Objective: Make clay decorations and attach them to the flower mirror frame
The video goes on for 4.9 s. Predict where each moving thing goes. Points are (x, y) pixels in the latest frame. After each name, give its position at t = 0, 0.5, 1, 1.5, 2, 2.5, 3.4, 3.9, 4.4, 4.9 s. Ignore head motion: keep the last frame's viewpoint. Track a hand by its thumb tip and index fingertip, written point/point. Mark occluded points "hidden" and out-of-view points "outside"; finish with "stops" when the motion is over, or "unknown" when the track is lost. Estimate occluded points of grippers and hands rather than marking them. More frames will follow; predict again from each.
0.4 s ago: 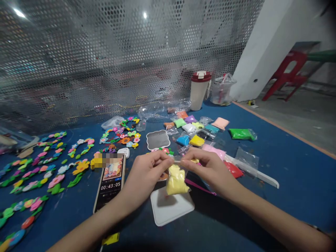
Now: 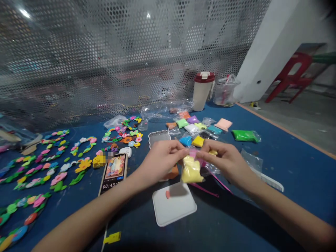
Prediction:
bag of pale yellow clay: (191, 169) (183, 152) (177, 140) (173, 132) stops
bag of bright yellow clay: (198, 141) (198, 141) (188, 140) (169, 157) (182, 165) (185, 169) (190, 159) (187, 167) (185, 173) (185, 169)
small lump of yellow clay: (213, 153) (207, 155) (201, 158) (195, 160) (201, 175) (206, 172) hidden hidden (197, 162) hidden
left hand: (189, 148)/(185, 159) (185, 132)/(184, 127) (195, 137)/(191, 141) (168, 146)/(166, 142) (193, 182)/(185, 188) (186, 175)/(176, 188) (177, 156)/(172, 155) (180, 169)/(182, 160) (179, 168)/(180, 177) (161, 140)/(166, 142)
right hand: (195, 151)/(201, 161) (198, 144)/(206, 143) (190, 144)/(194, 137) (178, 157)/(185, 170) (183, 171)/(194, 183) (191, 170)/(201, 184) (188, 164)/(188, 155) (185, 170)/(184, 166) (183, 175)/(185, 175) (182, 172)/(184, 172)

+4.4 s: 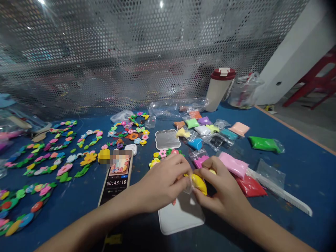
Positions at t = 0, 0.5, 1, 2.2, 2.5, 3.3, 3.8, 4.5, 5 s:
bag of bright yellow clay: (198, 183) (197, 178) (200, 165) (193, 179) (191, 176) (193, 178) (194, 200) (213, 148) (208, 153)
small lump of yellow clay: (212, 172) hidden hidden (214, 172) (216, 170) (221, 171) (215, 181) (230, 141) (186, 164)
left hand: (192, 177)/(193, 187) (173, 143)/(179, 146) (187, 157)/(184, 168) (198, 174)/(194, 180) (195, 177)/(190, 179) (191, 165)/(185, 187) (196, 177)/(187, 192) (188, 158)/(181, 172) (183, 162)/(183, 162)
right hand: (195, 184)/(198, 185) (193, 181)/(196, 181) (193, 171)/(199, 167) (200, 167)/(200, 178) (199, 168)/(202, 177) (202, 165)/(204, 176) (196, 177)/(201, 190) (222, 143)/(222, 137) (187, 164)/(186, 163)

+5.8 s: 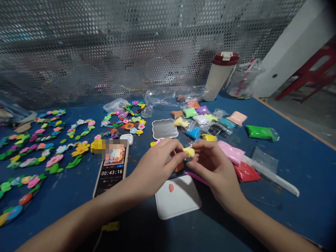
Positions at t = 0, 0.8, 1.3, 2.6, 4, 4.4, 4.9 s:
small lump of yellow clay: (188, 152) (189, 161) (191, 152) (193, 152) (184, 145) (198, 161) (195, 164)
left hand: (188, 153)/(184, 161) (191, 161)/(183, 172) (191, 150)/(194, 162) (199, 169)/(197, 163) (181, 148)/(189, 146) (196, 186)/(191, 142) (195, 169)/(183, 175)
right hand: (189, 160)/(193, 147) (194, 160)/(189, 163) (199, 153)/(205, 148) (203, 148)/(198, 143) (205, 152)/(195, 142) (189, 166)/(195, 146) (197, 159)/(198, 173)

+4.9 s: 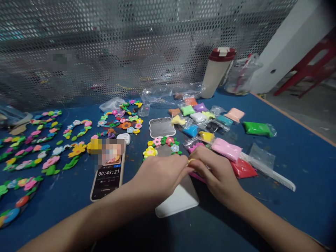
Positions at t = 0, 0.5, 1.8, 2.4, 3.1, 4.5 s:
small lump of yellow clay: (191, 162) (190, 151) (193, 161) (191, 152) (195, 161) (197, 158)
left hand: (191, 167)/(179, 173) (204, 181)/(198, 165) (197, 171)/(196, 177) (195, 164)/(199, 163) (202, 180)/(200, 171) (191, 161)/(193, 165)
right hand: (192, 158)/(194, 171) (197, 165)/(187, 156) (190, 160)/(184, 147) (197, 154)/(193, 137) (194, 157)/(197, 133) (194, 154)/(186, 151)

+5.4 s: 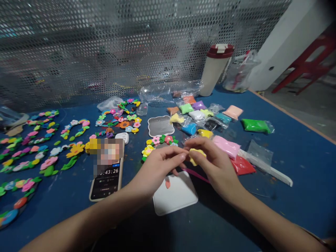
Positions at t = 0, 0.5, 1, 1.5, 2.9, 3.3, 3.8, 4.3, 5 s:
small lump of yellow clay: (196, 155) (198, 153) (193, 158) (207, 147) (187, 164) (191, 168) (173, 150) (191, 170) (186, 167)
left hand: (188, 156)/(192, 159) (188, 156)/(189, 162) (188, 164)/(192, 169) (193, 164)/(191, 163) (201, 178)/(201, 180) (202, 178)/(206, 193) (188, 149)/(193, 159) (197, 158)/(213, 196) (207, 186)/(209, 196)
right hand: (192, 148)/(187, 145) (193, 145)/(189, 145) (186, 153)/(182, 151) (205, 137)/(200, 135) (186, 158)/(190, 148) (190, 154)/(198, 172) (188, 159)/(178, 151) (188, 169)/(181, 163) (183, 168)/(171, 153)

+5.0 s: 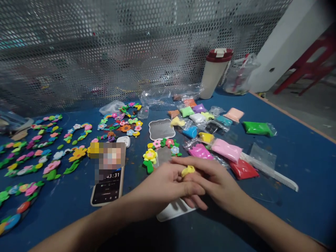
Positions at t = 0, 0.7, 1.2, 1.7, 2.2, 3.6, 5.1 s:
small lump of yellow clay: (187, 172) (185, 160) (158, 150) (156, 161) (164, 145) hidden hidden
left hand: (208, 191)/(210, 202) (197, 168)/(206, 174) (168, 137)/(164, 152) (171, 139)/(175, 133) (177, 145)/(177, 137) (192, 165)/(194, 148) (157, 142)/(188, 140)
right hand: (184, 173)/(172, 157) (190, 167)/(184, 139) (200, 156)/(200, 131) (190, 163)/(183, 150) (169, 190)/(167, 195) (189, 172)/(179, 156) (178, 191)/(168, 163)

